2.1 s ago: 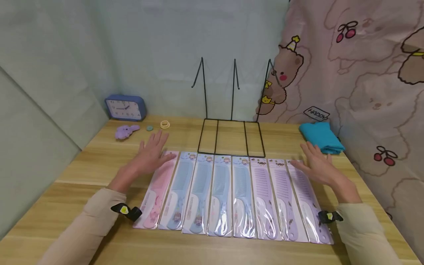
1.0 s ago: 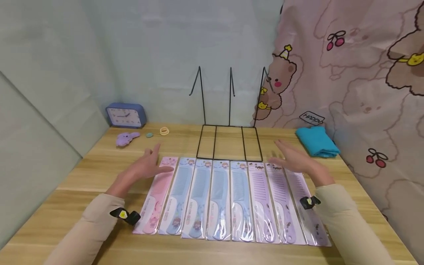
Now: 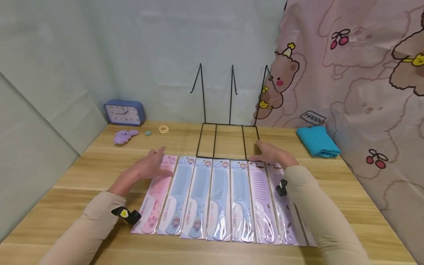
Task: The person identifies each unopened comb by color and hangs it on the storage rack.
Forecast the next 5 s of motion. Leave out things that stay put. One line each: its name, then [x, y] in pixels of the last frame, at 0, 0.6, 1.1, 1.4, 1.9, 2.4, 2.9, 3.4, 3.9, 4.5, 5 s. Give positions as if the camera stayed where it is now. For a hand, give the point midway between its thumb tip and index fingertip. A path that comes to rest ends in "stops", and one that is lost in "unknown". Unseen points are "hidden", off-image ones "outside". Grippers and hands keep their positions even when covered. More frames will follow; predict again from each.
pink packaged comb: [156, 194] [156, 194] [156, 193] [154, 191] [151, 184] [179, 147] [193, 132] [197, 119] [198, 108] [199, 104] [199, 104]
left hand: [160, 160] [162, 162] [161, 163] [158, 161] [154, 156] [168, 126] [178, 111] [185, 101] [185, 98] [179, 104] [165, 121]

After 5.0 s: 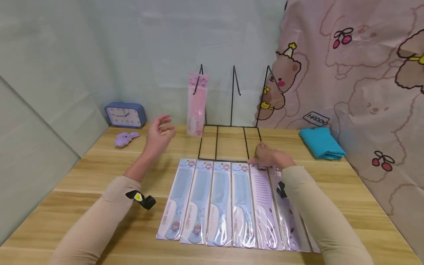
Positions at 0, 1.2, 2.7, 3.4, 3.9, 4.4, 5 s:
blue packaged comb: [177, 198] [173, 199] [216, 156] [233, 138] [233, 121] [229, 107] [231, 104]
left hand: [164, 123] [175, 174] [205, 142] [220, 125] [219, 111] [219, 102] [215, 107]

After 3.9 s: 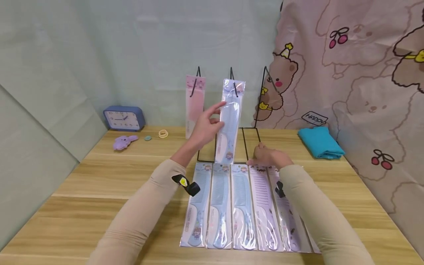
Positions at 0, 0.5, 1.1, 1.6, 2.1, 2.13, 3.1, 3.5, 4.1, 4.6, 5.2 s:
blue packaged comb: [230, 122] [225, 108] [224, 104] stops
blue packaged comb: [197, 204] [197, 204] [197, 204] [197, 204] [197, 204] [197, 204] [186, 208] [181, 206] [173, 194] [178, 188] [199, 172]
left hand: [217, 113] [217, 104] [213, 109] [206, 139] [197, 163] [197, 164] [193, 175] [187, 177] [176, 165] [183, 161] [202, 145]

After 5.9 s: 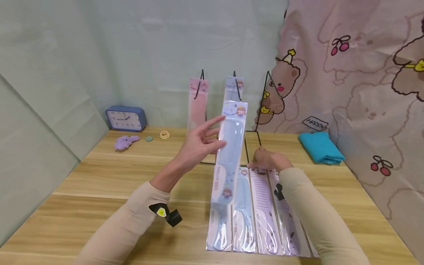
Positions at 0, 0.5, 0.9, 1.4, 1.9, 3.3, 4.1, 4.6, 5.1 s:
blue packaged comb: [229, 152] [233, 145] [234, 142] [231, 135] [234, 124] [232, 110] stops
blue packaged comb: [220, 211] [220, 211] [220, 211] [220, 211] [220, 211] [220, 211] [220, 211] [221, 208] [208, 208]
left hand: [217, 129] [222, 124] [223, 121] [219, 117] [220, 108] [220, 125] [212, 168] [216, 174] [211, 178]

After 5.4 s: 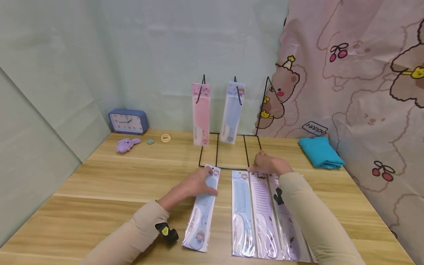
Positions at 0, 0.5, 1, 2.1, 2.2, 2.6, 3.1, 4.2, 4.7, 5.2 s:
blue packaged comb: [202, 208] [205, 199] [210, 190] [236, 147] [236, 147] [235, 142] [235, 127] [234, 114] stops
left hand: [208, 185] [203, 179] [212, 173] [230, 134] [230, 134] [230, 129] [228, 116] [224, 118] [223, 141] [230, 174]

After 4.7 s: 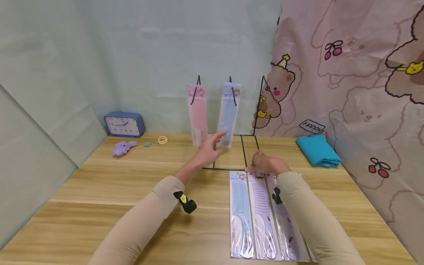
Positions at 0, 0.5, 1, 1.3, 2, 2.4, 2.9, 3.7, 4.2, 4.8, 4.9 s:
blue packaged comb: [240, 213] [240, 213] [240, 213] [241, 213] [221, 214] [218, 215] [221, 196] [228, 145] [229, 132] [230, 121] [229, 120]
left hand: [219, 142] [227, 175] [231, 177] [233, 178] [228, 184] [223, 188] [222, 168] [222, 128] [220, 118] [222, 109] [222, 108]

